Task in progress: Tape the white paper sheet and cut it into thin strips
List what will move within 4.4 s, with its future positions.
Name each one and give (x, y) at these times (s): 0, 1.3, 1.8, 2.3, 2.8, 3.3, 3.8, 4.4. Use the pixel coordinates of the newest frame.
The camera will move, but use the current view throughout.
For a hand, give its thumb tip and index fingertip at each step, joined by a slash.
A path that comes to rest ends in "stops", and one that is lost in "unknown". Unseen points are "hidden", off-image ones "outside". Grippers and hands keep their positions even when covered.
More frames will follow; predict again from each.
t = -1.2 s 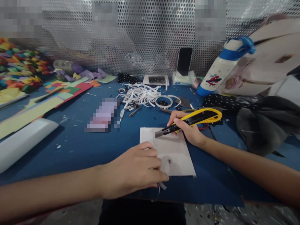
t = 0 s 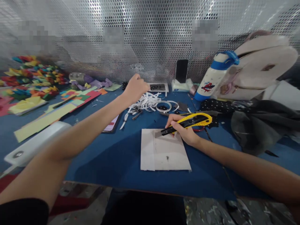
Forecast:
yellow and black utility knife: (186, 123) (179, 120) (179, 116) (177, 115) (178, 116) (178, 116) (179, 117) (176, 118)
white taped paper sheet: (164, 149) (161, 148) (162, 147) (161, 142) (161, 140) (160, 139) (161, 140) (161, 143)
left hand: (152, 92)/(151, 90) (144, 134)/(146, 135) (142, 142)/(148, 133) (143, 156)/(147, 132) (143, 153)/(148, 132) (142, 153)/(147, 132) (142, 157)/(148, 132) (140, 159)/(147, 132)
right hand: (169, 121)/(169, 129) (166, 117)/(164, 123) (166, 113)/(164, 120) (164, 114)/(164, 121) (168, 115)/(165, 120) (167, 116)/(165, 121) (168, 117)/(165, 122) (164, 120)/(163, 127)

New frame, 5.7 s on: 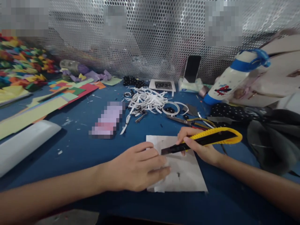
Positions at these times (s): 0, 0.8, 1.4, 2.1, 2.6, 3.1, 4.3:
yellow and black utility knife: (204, 139) (204, 139) (203, 140) (210, 132) (196, 128) (195, 127) (195, 130)
white taped paper sheet: (175, 164) (177, 166) (177, 166) (176, 162) (173, 158) (174, 159) (164, 169)
thin white paper strip: (162, 182) (168, 183) (153, 94) hidden hidden hidden hidden
left hand: (160, 168)/(169, 168) (169, 171)/(169, 176) (156, 87)/(160, 82) (149, 150)/(153, 147) (148, 151)/(155, 145) (148, 150)/(155, 145) (136, 183)/(155, 141)
right hand: (182, 138)/(179, 146) (182, 138)/(180, 146) (183, 139)/(180, 146) (192, 127)/(184, 134) (180, 126)/(176, 129) (179, 124)/(176, 129) (179, 127)/(175, 133)

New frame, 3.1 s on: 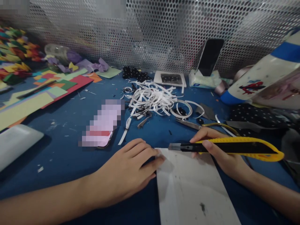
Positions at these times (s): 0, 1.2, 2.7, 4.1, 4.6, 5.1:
yellow and black utility knife: (227, 148) (228, 152) (226, 160) (243, 206) (242, 211) (242, 212)
white taped paper sheet: (192, 189) (178, 202) (187, 195) (187, 196) (187, 194) (187, 194)
thin white paper strip: hidden hidden (163, 178) outside outside (146, 217)
left hand: (155, 170)/(164, 161) (140, 220)/(164, 159) (157, 216)/(163, 157) outside/(167, 171) unknown
right hand: (201, 140)/(193, 144) (200, 144)/(193, 150) (201, 162)/(191, 162) outside/(200, 223) outside outside

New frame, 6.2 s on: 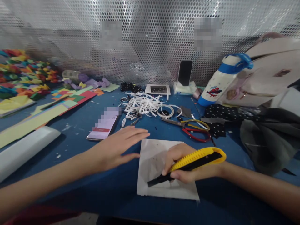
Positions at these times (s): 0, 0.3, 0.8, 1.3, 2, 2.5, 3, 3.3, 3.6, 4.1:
yellow and black utility knife: (188, 164) (194, 167) (201, 159) (189, 150) (186, 127) stops
white taped paper sheet: (165, 168) (166, 167) (173, 166) stops
left hand: (140, 156)/(150, 138) (141, 198)/(148, 143) (148, 194)/(152, 142) (144, 186)/(153, 144) (143, 183)/(153, 147) (143, 183)/(153, 147) (143, 183)/(152, 146) (142, 184)/(152, 146) (143, 182)/(153, 146) (142, 179)/(153, 147)
right hand: (170, 180)/(166, 179) (171, 184)/(168, 183) (178, 173)/(176, 177) (177, 161)/(169, 165) (172, 125)/(170, 129) stops

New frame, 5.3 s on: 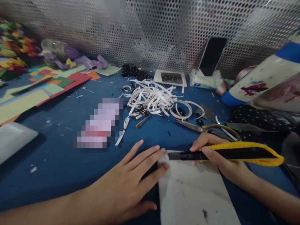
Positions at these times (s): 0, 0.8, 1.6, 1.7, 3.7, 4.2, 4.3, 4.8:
yellow and black utility knife: (227, 153) (228, 155) (228, 155) (228, 155) (235, 157) (236, 159) (236, 159) (241, 159)
white taped paper sheet: (194, 191) (195, 192) (195, 193) (195, 193) (208, 220) stops
thin white paper strip: (165, 159) (171, 165) (174, 179) (176, 184) hidden hidden hidden hidden
left hand: (149, 202)/(169, 169) outside/(172, 172) outside/(174, 188) outside/(176, 192) unknown
right hand: (200, 147)/(193, 152) (201, 148)/(194, 152) (201, 148)/(195, 153) (201, 148)/(195, 153) (208, 148)/(201, 160) (212, 149)/(203, 161) (211, 150)/(203, 162) (211, 152)/(200, 162)

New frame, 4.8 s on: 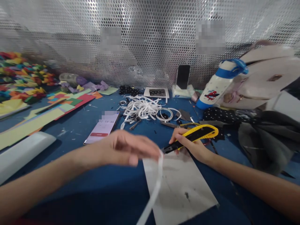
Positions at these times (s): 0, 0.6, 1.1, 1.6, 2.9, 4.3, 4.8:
yellow and black utility knife: (191, 136) (189, 138) (197, 133) (185, 134) stops
white taped paper sheet: (178, 185) (178, 185) (177, 173) (175, 170) (174, 169) (173, 165) (174, 165)
thin white paper strip: (155, 193) (149, 112) hidden hidden hidden hidden hidden
left hand: (145, 170)/(164, 160) (143, 121)/(151, 119) (153, 181)/(158, 174) (147, 176)/(159, 170) (141, 181)/(153, 172) (139, 174)/(149, 165) (139, 174)/(149, 166)
right hand: (174, 134)/(172, 145) (174, 134)/(172, 144) (183, 127)/(178, 137) (171, 131)/(168, 135) stops

